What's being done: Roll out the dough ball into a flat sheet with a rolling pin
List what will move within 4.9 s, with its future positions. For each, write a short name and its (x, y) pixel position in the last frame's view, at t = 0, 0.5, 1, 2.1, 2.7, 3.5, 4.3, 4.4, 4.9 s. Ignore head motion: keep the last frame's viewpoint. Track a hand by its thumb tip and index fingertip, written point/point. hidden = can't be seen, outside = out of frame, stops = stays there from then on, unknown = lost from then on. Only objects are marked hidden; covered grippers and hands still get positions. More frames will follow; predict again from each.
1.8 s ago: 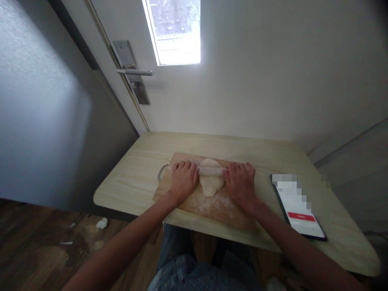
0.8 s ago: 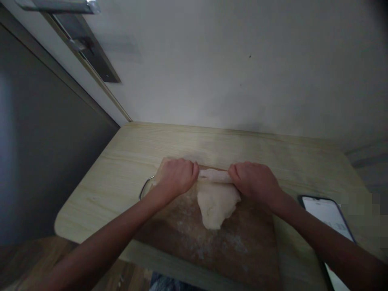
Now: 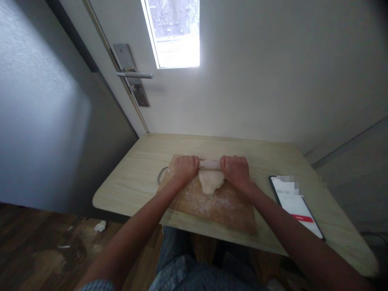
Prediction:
wooden rolling pin: (210, 164) (211, 167) (211, 163) (210, 161) (210, 166) (211, 159) (212, 154) (214, 152) (232, 157)
left hand: (198, 158)/(193, 164) (198, 163)/(193, 166) (197, 155)/(191, 162) (197, 155)/(193, 160) (197, 164)/(194, 165) (199, 151)/(195, 156) (198, 149)/(199, 144) (195, 153)/(199, 147) (210, 157)/(208, 160)
right hand: (224, 160)/(226, 165) (224, 165)/(227, 166) (223, 156)/(227, 164) (223, 156)/(227, 163) (223, 166)/(225, 167) (222, 153)/(224, 159) (224, 148)/(226, 156) (228, 147)/(230, 158) (238, 156)/(235, 173)

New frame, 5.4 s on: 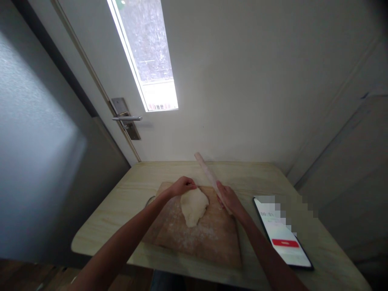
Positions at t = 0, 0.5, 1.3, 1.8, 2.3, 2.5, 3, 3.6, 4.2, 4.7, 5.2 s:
wooden rolling pin: (213, 182) (213, 182) (194, 191) (174, 181) (191, 205) (191, 202) (191, 198) (191, 209) (192, 206) (192, 201) (190, 192)
left hand: (197, 188)/(194, 192) (193, 188)/(191, 192) (180, 194)/(180, 183) (160, 199)/(156, 201) (182, 212)/(175, 206) (183, 207)/(175, 206) (182, 190)/(178, 199) (176, 202)/(171, 209) (176, 200)/(174, 207) (178, 190)/(174, 202) (175, 181)/(170, 191)
right hand: (218, 182)/(218, 199) (218, 182)/(219, 198) (203, 198)/(209, 198) (236, 176)/(233, 172) (205, 201)/(209, 203) (205, 198)/(211, 205) (205, 194)/(207, 199) (205, 199)/(213, 208) (206, 198)/(212, 206) (204, 192)/(210, 202) (205, 186)/(213, 194)

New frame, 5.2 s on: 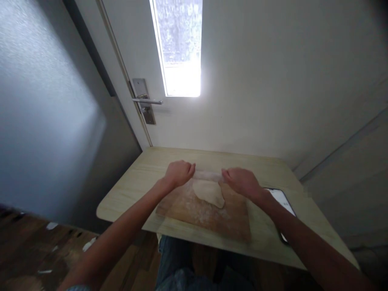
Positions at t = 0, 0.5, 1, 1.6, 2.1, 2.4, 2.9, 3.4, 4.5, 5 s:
wooden rolling pin: (208, 175) (207, 182) (207, 186) (207, 194) (206, 187) (206, 183) (206, 189) (207, 184) stops
left hand: (195, 165)/(187, 173) (194, 172)/(187, 179) (193, 178)/(188, 185) (194, 196)/(189, 194) (194, 178)/(186, 187) (193, 176)/(187, 183) (193, 182)/(189, 187) (193, 175)/(187, 182) (193, 175)/(188, 181) (192, 176)/(186, 183)
right hand: (224, 171)/(228, 180) (220, 175)/(225, 183) (220, 181)/(224, 190) (219, 200)/(223, 195) (217, 181)/(224, 191) (217, 177)/(222, 187) (220, 187)/(223, 190) (218, 177)/(221, 186) (220, 177)/(223, 184) (219, 178)/(224, 187)

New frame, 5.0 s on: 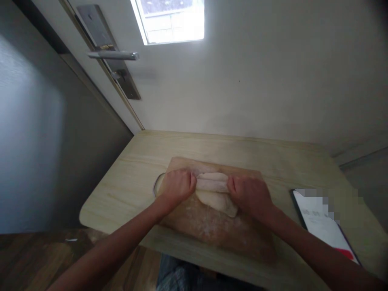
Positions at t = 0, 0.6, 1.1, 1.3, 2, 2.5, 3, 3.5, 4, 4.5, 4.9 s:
wooden rolling pin: (212, 185) (213, 187) (215, 177) (213, 186) (214, 186) (213, 182) (213, 195) (213, 188) (213, 183) (213, 195) (214, 197)
left hand: (192, 174)/(185, 181) (193, 177)/(186, 181) (197, 167)/(188, 170) (196, 175)/(188, 178) (195, 174)/(188, 182) (195, 170)/(189, 175) (193, 192)/(189, 194) (194, 179)/(188, 187) (194, 172)/(187, 178) (194, 194)/(190, 193) (194, 195)/(190, 195)
right hand: (231, 178)/(235, 188) (232, 183)/(234, 188) (235, 177)/(238, 183) (234, 185)/(237, 190) (232, 180)/(237, 191) (230, 178)/(233, 183) (234, 196)/(234, 192) (231, 183)/(237, 194) (230, 177)/(234, 186) (235, 197)/(234, 194) (235, 200)/(234, 194)

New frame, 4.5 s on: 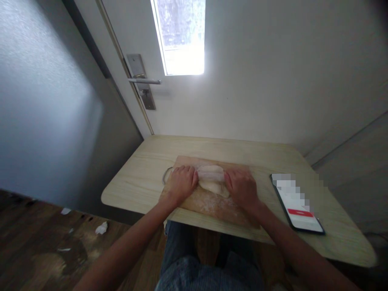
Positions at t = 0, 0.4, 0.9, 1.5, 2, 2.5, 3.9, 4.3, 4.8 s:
wooden rolling pin: (211, 175) (212, 178) (211, 174) (210, 171) (222, 162) (213, 167) (212, 169) stops
left hand: (197, 173)/(194, 176) (197, 175)/(193, 178) (196, 168)/(191, 175) (196, 162)/(192, 168) (196, 171)/(196, 171) (196, 157)/(196, 153) (198, 159)/(193, 164) (201, 162)/(196, 162) (201, 162)/(198, 163)
right hand: (227, 175)/(227, 176) (227, 178)/(227, 176) (225, 169)/(230, 179) (225, 165)/(227, 173) (237, 164)/(234, 178) (230, 167)/(230, 179) (224, 161)/(226, 167) (224, 165)/(226, 166) (225, 164)/(227, 168)

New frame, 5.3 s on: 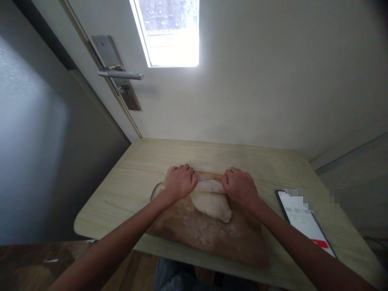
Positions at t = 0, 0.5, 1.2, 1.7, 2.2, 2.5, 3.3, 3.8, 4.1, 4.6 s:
wooden rolling pin: (210, 186) (209, 183) (208, 177) (208, 175) (208, 179) (209, 183) (207, 180) (207, 183) (206, 185) (206, 189)
left hand: (195, 175)/(191, 177) (194, 170)/(190, 175) (194, 165)/(190, 170) (193, 163)/(190, 168) (193, 171)/(190, 171) (195, 176)/(192, 175) (193, 164)/(190, 161) (193, 167)/(190, 161) (193, 168)/(191, 162) (193, 179)/(193, 174)
right hand: (226, 177)/(227, 180) (225, 171)/(228, 177) (221, 163)/(227, 171) (221, 162)/(225, 169) (225, 173)/(225, 178) (226, 180)/(226, 184) (220, 169)/(221, 167) (219, 170)/(221, 165) (219, 172)/(221, 165) (221, 183)/(219, 173)

